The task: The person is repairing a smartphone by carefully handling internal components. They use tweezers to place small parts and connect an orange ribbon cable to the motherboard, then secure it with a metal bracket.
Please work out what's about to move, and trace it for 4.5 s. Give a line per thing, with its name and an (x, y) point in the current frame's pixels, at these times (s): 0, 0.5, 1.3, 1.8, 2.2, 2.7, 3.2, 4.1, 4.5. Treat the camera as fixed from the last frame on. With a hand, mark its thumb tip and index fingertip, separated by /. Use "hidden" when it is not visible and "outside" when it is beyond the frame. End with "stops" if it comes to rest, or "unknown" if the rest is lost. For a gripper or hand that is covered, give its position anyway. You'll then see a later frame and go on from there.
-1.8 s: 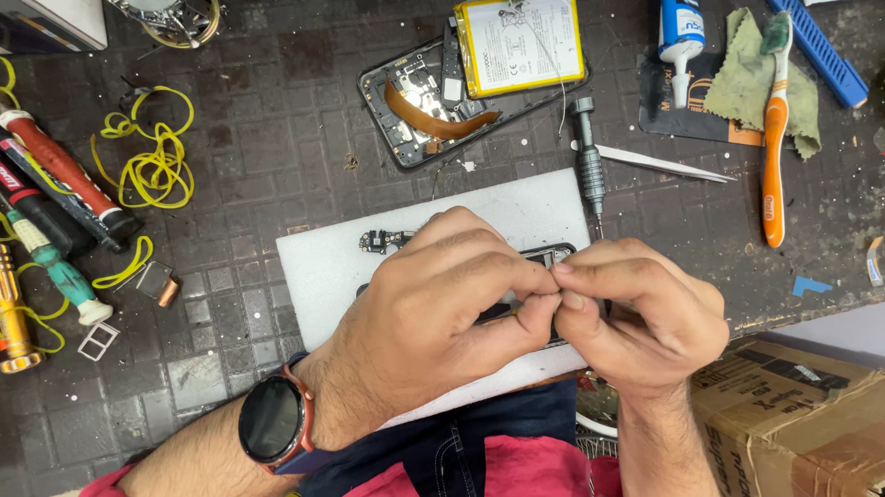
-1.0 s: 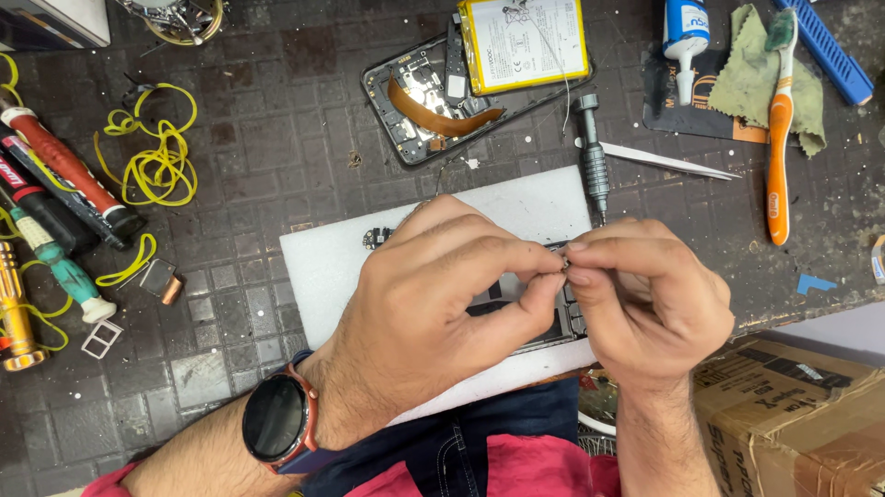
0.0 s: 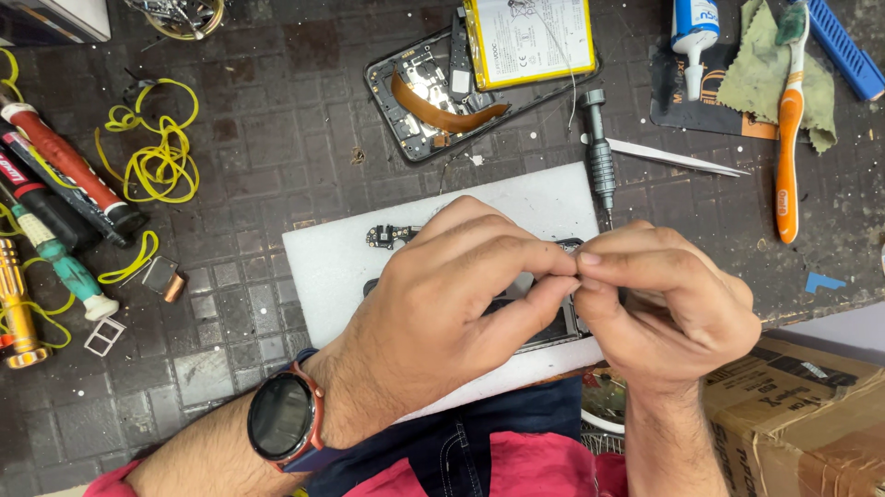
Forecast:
left hand: (568, 294)/(564, 265) (566, 286)/(558, 260) (566, 300)/(563, 270) (563, 308)/(558, 280) (561, 292)/(555, 267) (565, 295)/(555, 271) (561, 294)/(555, 264) (548, 283)/(552, 256) (570, 292)/(567, 246)
right hand: (576, 258)/(600, 252) (588, 244)/(601, 243) (578, 260)/(602, 253) (581, 262)/(600, 259) (577, 256)/(606, 245) (578, 256)/(600, 247) (569, 254)/(601, 252) (565, 248)/(586, 248) (553, 258)/(590, 250)

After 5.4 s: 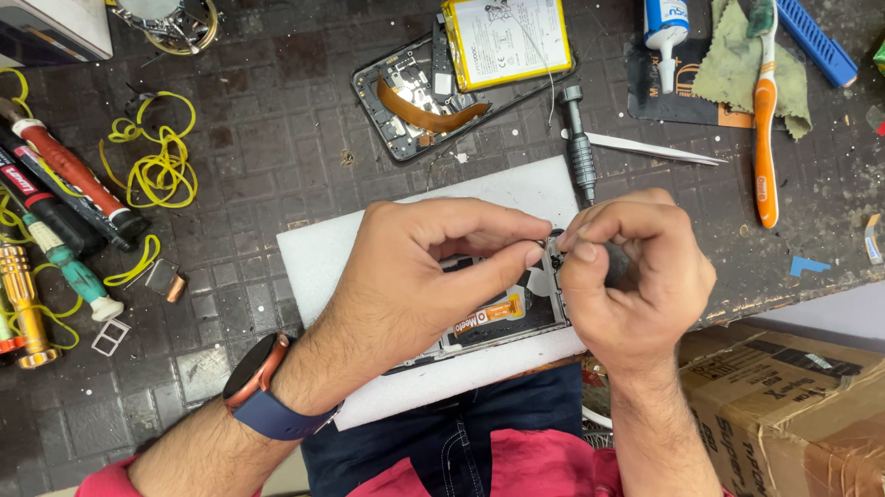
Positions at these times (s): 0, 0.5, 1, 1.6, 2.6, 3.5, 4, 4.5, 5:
tiny metal phone component: (545, 242) (540, 227) (537, 249) (538, 255) (543, 258) (545, 238) (531, 228) (544, 235) (543, 242)
left hand: (529, 257)/(541, 229) (521, 243)/(531, 212) (522, 261)/(531, 237) (531, 269)/(541, 241) (527, 274)/(529, 251) (524, 255)/(533, 235) (511, 240)/(531, 206) (519, 249)/(528, 221) (522, 262)/(526, 231)
right hand: (582, 225)/(602, 228) (545, 228)/(567, 221) (535, 232)/(557, 228) (531, 241)/(555, 248) (550, 246)/(565, 240) (615, 244)/(619, 247) (590, 232)/(611, 227) (549, 230)/(568, 224) (552, 236)/(566, 227)

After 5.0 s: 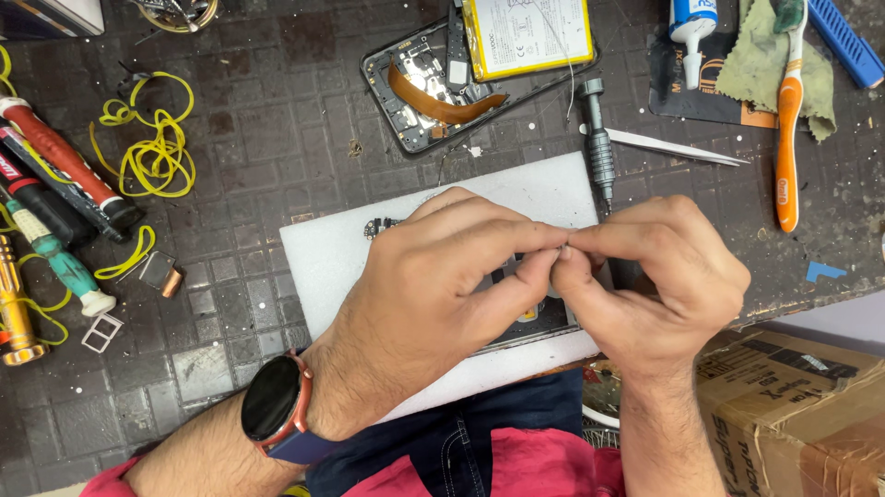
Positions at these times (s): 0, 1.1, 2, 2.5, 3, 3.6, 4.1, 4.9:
tiny metal phone component: (566, 246) (557, 243) (560, 240) (566, 240) (571, 242) (572, 245) (787, 233) (614, 261)
left hand: (546, 267)/(552, 236) (544, 267)/(539, 240) (547, 262)/(544, 234) (546, 261)/(550, 236) (549, 259)/(548, 238) (562, 273)/(554, 240) (545, 242)/(538, 215) (544, 238)/(531, 192)
right hand: (572, 238)/(589, 230) (567, 235)/(585, 227) (570, 240)/(592, 244) (577, 233)/(595, 234) (572, 238)/(589, 227) (579, 237)/(601, 235) (810, 229)/(746, 239) (624, 260)/(634, 243)

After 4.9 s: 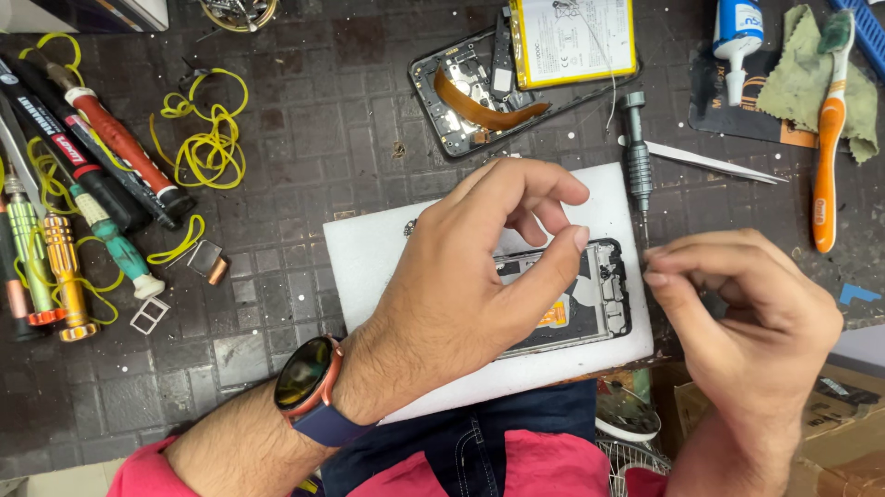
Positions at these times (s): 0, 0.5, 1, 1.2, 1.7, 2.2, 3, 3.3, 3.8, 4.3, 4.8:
tiny metal phone component: (646, 268) (607, 277) (602, 270) (608, 265) (605, 269) (605, 271) (601, 269) (600, 273) (609, 268) stops
steel tweezers: (714, 164) (714, 164) (714, 164) (714, 164) (714, 164) (714, 164) (714, 164) (714, 164) (714, 164) (711, 158) (842, 191)
left hand: (585, 240)/(574, 195) (578, 237)/(568, 196) (582, 237)/(568, 195) (571, 240)/(562, 194) (578, 237)/(566, 196) (579, 237)/(563, 196) (576, 241)/(568, 191) (578, 241)/(568, 192) (577, 264)/(589, 233) (599, 335)/(603, 284) (581, 302)/(596, 225)
right hand: (656, 267)/(668, 250) (624, 282)/(619, 263) (616, 279)/(616, 257) (624, 269)/(635, 249) (621, 275)/(622, 257) (637, 262)/(635, 246) (614, 277)/(622, 256) (613, 280)/(613, 257) (712, 230)/(722, 203) (738, 185)/(741, 182) (827, 193)/(814, 194)

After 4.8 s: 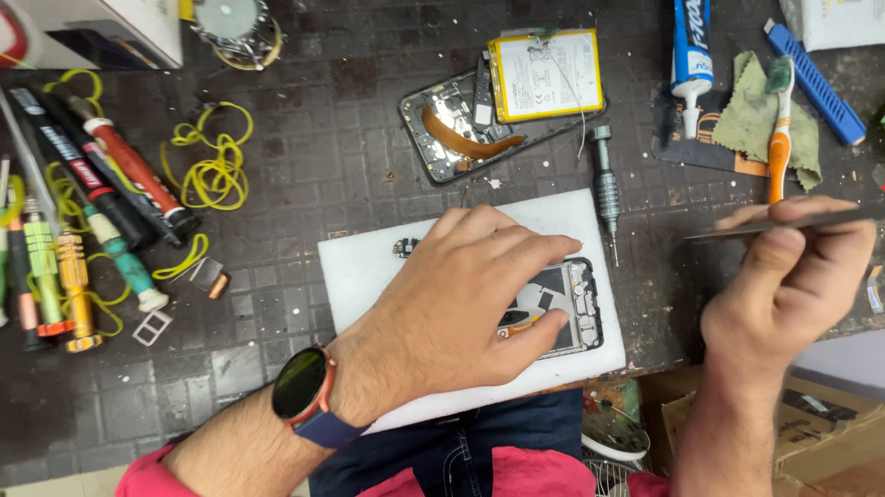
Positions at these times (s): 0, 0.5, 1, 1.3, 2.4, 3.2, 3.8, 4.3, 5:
steel tweezers: (788, 224) (702, 260) (699, 261) (706, 260) (702, 263) (727, 242) (728, 241) (741, 243) (750, 241)
small black circuit board: (405, 248) (405, 248) (405, 248) (405, 248) (405, 248) (405, 248) (405, 248) (405, 248) (434, 251)
left hand: (557, 323)/(570, 252) (556, 325)/(573, 267) (554, 326)/(565, 284) (552, 325)/(563, 281) (547, 324)/(577, 288) (572, 356)/(573, 299) (574, 342)/(565, 280) (357, 102)/(404, 171) (423, 277)/(433, 241)
right hand: (777, 225)/(766, 226) (659, 262)/(665, 255) (651, 266)/(659, 259) (660, 263)/(670, 258) (654, 270)/(663, 265) (692, 241)/(691, 248) (701, 239)/(695, 240) (736, 233)/(699, 251) (747, 233)/(707, 255)

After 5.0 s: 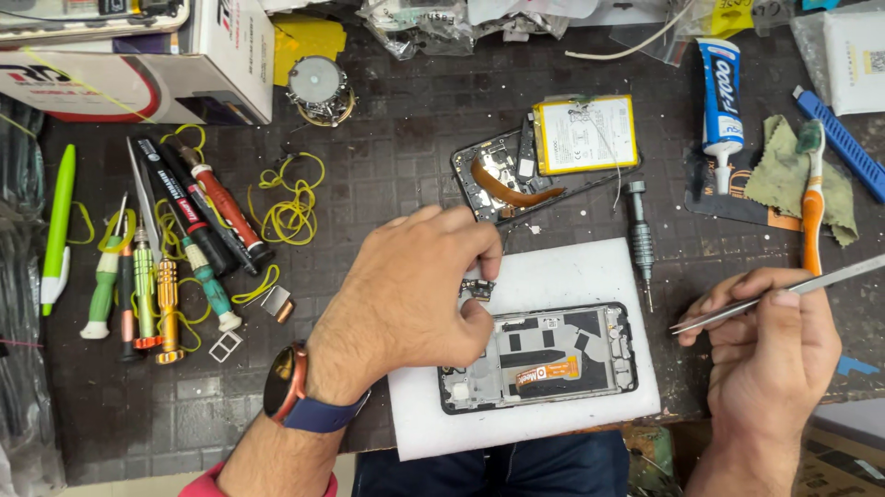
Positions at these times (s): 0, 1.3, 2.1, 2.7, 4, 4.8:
steel tweezers: (785, 294) (669, 444) (630, 444) (686, 426) (764, 430) (713, 396)
small black circuit board: (476, 290) (582, 344) (606, 352) (559, 345) (572, 346) (572, 348)
left hand: (466, 312)/(476, 280) (565, 354)/(573, 336) (579, 359)/(585, 348) (568, 368)/(574, 355) (574, 369)/(558, 354) (574, 362)/(563, 351)
right hand: (786, 287)/(746, 307) (607, 384)/(676, 371) (597, 344)/(632, 350) (762, 476)/(682, 380) (712, 401)/(710, 374) (628, 360)/(631, 353)

